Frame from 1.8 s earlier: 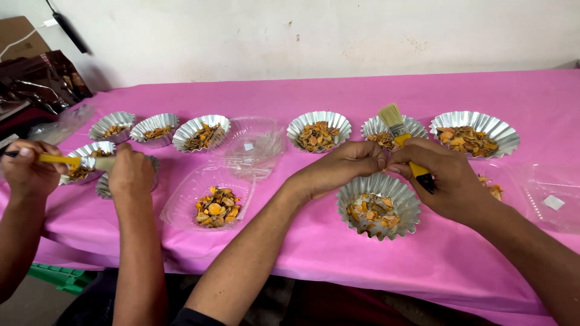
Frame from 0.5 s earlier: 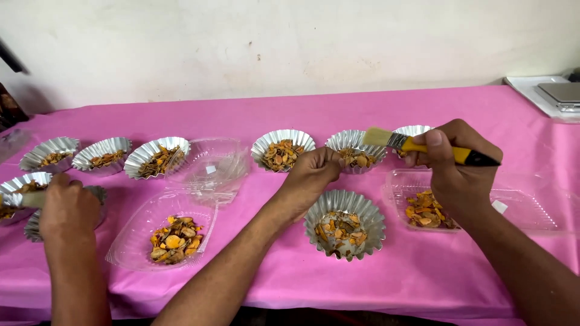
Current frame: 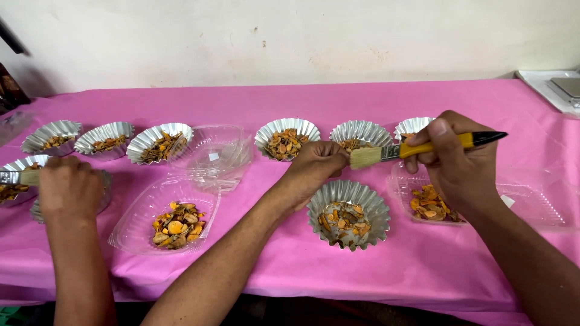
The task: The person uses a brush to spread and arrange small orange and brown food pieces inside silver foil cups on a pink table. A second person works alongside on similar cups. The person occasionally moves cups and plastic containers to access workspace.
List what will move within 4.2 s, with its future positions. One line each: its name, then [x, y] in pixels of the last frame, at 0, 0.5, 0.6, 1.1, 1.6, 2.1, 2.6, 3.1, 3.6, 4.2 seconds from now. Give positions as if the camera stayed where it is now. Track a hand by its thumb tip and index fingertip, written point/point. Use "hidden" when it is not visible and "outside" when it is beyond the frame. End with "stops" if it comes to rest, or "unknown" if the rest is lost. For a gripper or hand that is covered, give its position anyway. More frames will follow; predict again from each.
yellow-handled paintbrush: [424, 148] [417, 151] [417, 148] [413, 149] [404, 164] [402, 165] [399, 172] [404, 169] [374, 157] [447, 152]
left hand: [346, 162]/[336, 169] [350, 166]/[348, 173] [351, 167]/[346, 176] [349, 172]/[352, 176] [346, 165]/[330, 175] [347, 166]/[331, 175] [350, 165]/[331, 175] [345, 166]/[346, 175] [356, 172]/[354, 180] [344, 187]/[335, 191]
right hand: [436, 122]/[422, 147] [424, 125]/[408, 148] [420, 123]/[406, 146] [414, 126]/[402, 148] [409, 140]/[391, 163] [408, 140]/[391, 161] [400, 150]/[390, 173] [413, 139]/[393, 160] [362, 171]/[353, 166] [438, 168]/[439, 174]

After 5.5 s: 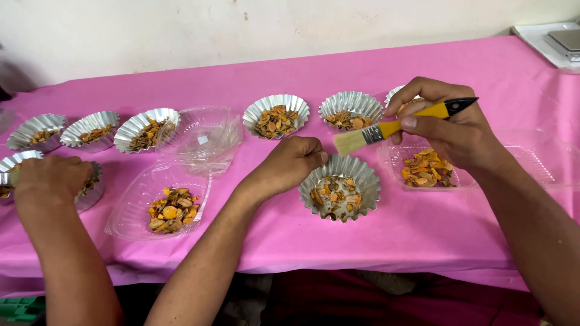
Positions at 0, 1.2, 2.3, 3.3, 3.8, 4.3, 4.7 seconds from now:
yellow-handled paintbrush: [401, 125] [398, 153] [393, 144] [397, 148] [393, 158] [403, 154] [401, 151]
small brown dried slice: [324, 161] [331, 154] [330, 151] [332, 152] [335, 154] stops
left hand: [327, 155]/[316, 169] [329, 146]/[318, 166] [327, 147]/[328, 165] [329, 149]/[334, 166] stops
right hand: [403, 124]/[391, 116] [400, 149]/[389, 150] [390, 140]/[386, 147] [401, 146]/[394, 150] [391, 153]/[389, 161] [405, 147]/[397, 152] [403, 146]/[394, 149]

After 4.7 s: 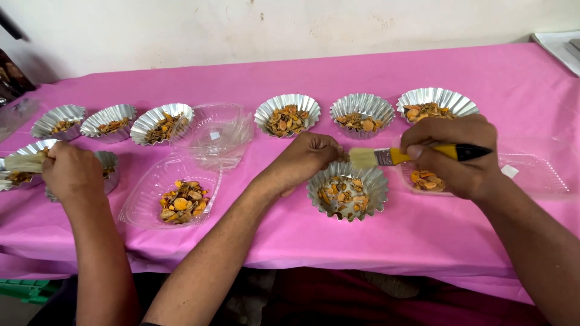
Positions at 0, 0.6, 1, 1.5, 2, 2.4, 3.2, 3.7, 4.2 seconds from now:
yellow-handled paintbrush: [410, 155] [397, 160] [398, 160] [409, 155] [416, 146] [411, 136] [377, 131] [378, 133] [406, 117]
small brown dried slice: [345, 157] [341, 155] [342, 155] [345, 155] [347, 153] [347, 152] [354, 160] [357, 150] [352, 141]
left hand: [343, 150]/[346, 166] [342, 151]/[338, 168] [341, 151]/[345, 165] [344, 150]/[350, 163] [343, 148]/[346, 164] [342, 146]/[352, 159] [355, 152]/[362, 164] [353, 153]/[357, 153] [346, 143]/[350, 148]
right hand: [412, 149]/[403, 153] [401, 154]/[396, 160] [401, 153]/[398, 160] [412, 146]/[407, 151] [417, 137]/[408, 140] [410, 127]/[401, 126] [361, 160]/[354, 153] [366, 151]/[356, 149] [407, 123]/[387, 117]

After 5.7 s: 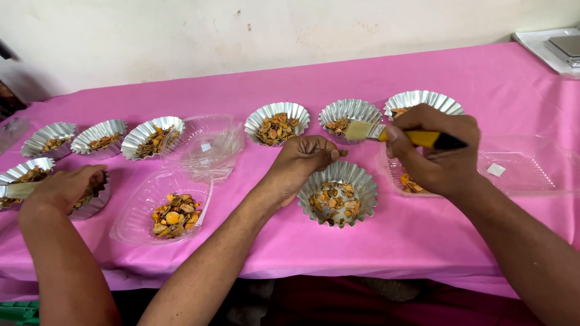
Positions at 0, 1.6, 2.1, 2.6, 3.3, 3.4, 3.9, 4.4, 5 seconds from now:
small brown dried slice: [343, 152] hidden hidden hidden [341, 147] [338, 147] [339, 147] [337, 145] [334, 144]
left hand: [339, 155]/[341, 158] [357, 152]/[362, 150] [338, 149]/[343, 147] [333, 149]/[342, 146] [342, 148]/[345, 148] [339, 149]/[341, 150] [332, 151]/[336, 151] [333, 146]/[327, 153] [331, 146]/[335, 146]

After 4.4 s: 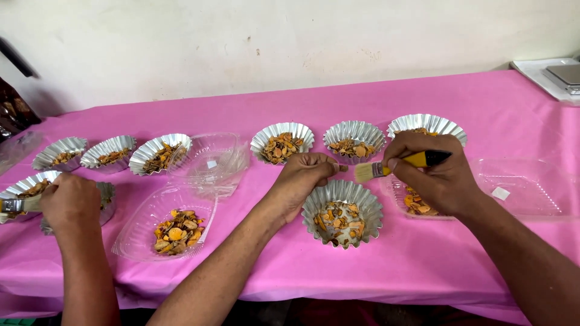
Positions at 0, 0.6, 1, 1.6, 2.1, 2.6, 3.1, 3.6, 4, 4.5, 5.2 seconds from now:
yellow-handled paintbrush: [399, 165] [404, 159] [386, 146] [440, 155] [408, 158] [417, 190] [425, 184] [407, 174] [410, 172] [405, 174] [405, 177]
left hand: [338, 169]/[332, 177] [337, 169]/[340, 170] [345, 170]/[348, 175] [337, 215]/[329, 223] [334, 228]/[330, 229] [337, 236]/[335, 234] [333, 208]/[339, 209] [334, 226]/[338, 232] [331, 209]/[328, 214] [317, 224]/[326, 219] [324, 233]/[334, 235]
right hand: [392, 160]/[388, 169] [399, 154]/[392, 155] [377, 152]/[365, 152] [421, 179]/[424, 177] [395, 172]/[395, 177] [415, 192]/[401, 193] [420, 187]/[407, 188] [401, 177]/[387, 182] [403, 168]/[387, 172] [399, 170]/[385, 172] [398, 174]/[385, 179]

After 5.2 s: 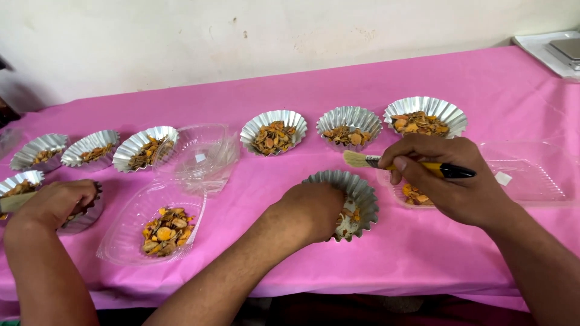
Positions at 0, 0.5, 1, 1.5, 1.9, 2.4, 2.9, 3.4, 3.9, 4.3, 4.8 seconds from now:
yellow-handled paintbrush: [405, 165] [412, 164] [426, 163] [398, 170] [385, 211] [421, 207] [404, 219] [394, 220] [397, 206] [396, 205] [404, 212]
small orange dried slice: hidden hidden [331, 174] [331, 176] [324, 183] [336, 195] [325, 208] [317, 208] [327, 200] stops
left hand: [320, 225]/[330, 226] [307, 219]/[317, 226] [328, 183]/[317, 192] [331, 186]/[314, 194] [328, 195]/[326, 202] [330, 202]/[312, 214] [322, 211]/[308, 220] [316, 209]/[292, 215] [323, 205]/[304, 220] [322, 204]/[302, 217] [321, 201]/[304, 215]
right hand: [397, 162]/[383, 167] [405, 162]/[392, 167] [427, 144]/[409, 154] [383, 178]/[382, 169] [379, 220]/[377, 206] [430, 200]/[420, 201] [415, 214]/[409, 211] [402, 216]/[395, 214] [397, 199]/[392, 198] [396, 199]/[392, 200] [402, 205]/[399, 203]

